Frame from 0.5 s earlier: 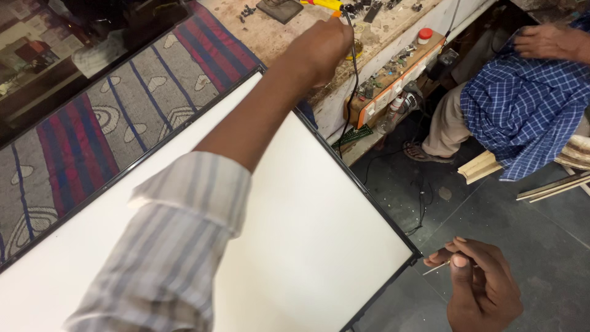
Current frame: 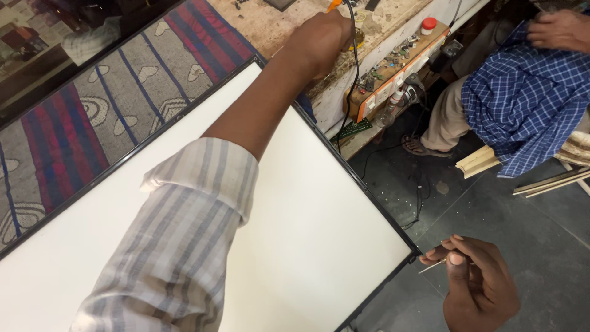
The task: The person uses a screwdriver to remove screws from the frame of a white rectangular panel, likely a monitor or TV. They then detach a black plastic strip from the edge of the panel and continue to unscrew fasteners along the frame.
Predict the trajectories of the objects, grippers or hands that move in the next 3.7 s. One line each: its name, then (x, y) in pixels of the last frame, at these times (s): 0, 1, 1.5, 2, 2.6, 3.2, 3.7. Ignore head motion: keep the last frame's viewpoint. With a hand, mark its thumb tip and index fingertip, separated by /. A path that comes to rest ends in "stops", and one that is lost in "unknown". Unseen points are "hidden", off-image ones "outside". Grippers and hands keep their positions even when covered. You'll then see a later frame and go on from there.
black plastic strip: (336, 155) (336, 155) (333, 144) (340, 151) (352, 118) (307, 31) (293, 31)
small screwdriver: (444, 261) hidden hidden (425, 232) (448, 255) hidden hidden
left hand: (328, 51)/(339, 44) (282, 95)/(282, 80) (300, 85)/(308, 94) (335, 112)/(336, 134) (351, 108)/(349, 119) (278, 157)/(282, 135) (3, 326)/(5, 306)
right hand: (454, 249)/(450, 238) (381, 192)/(378, 179) (374, 199)/(380, 182) (390, 235)/(400, 207) (415, 236)/(422, 222) (382, 97)/(384, 86) (354, 61)/(355, 58)

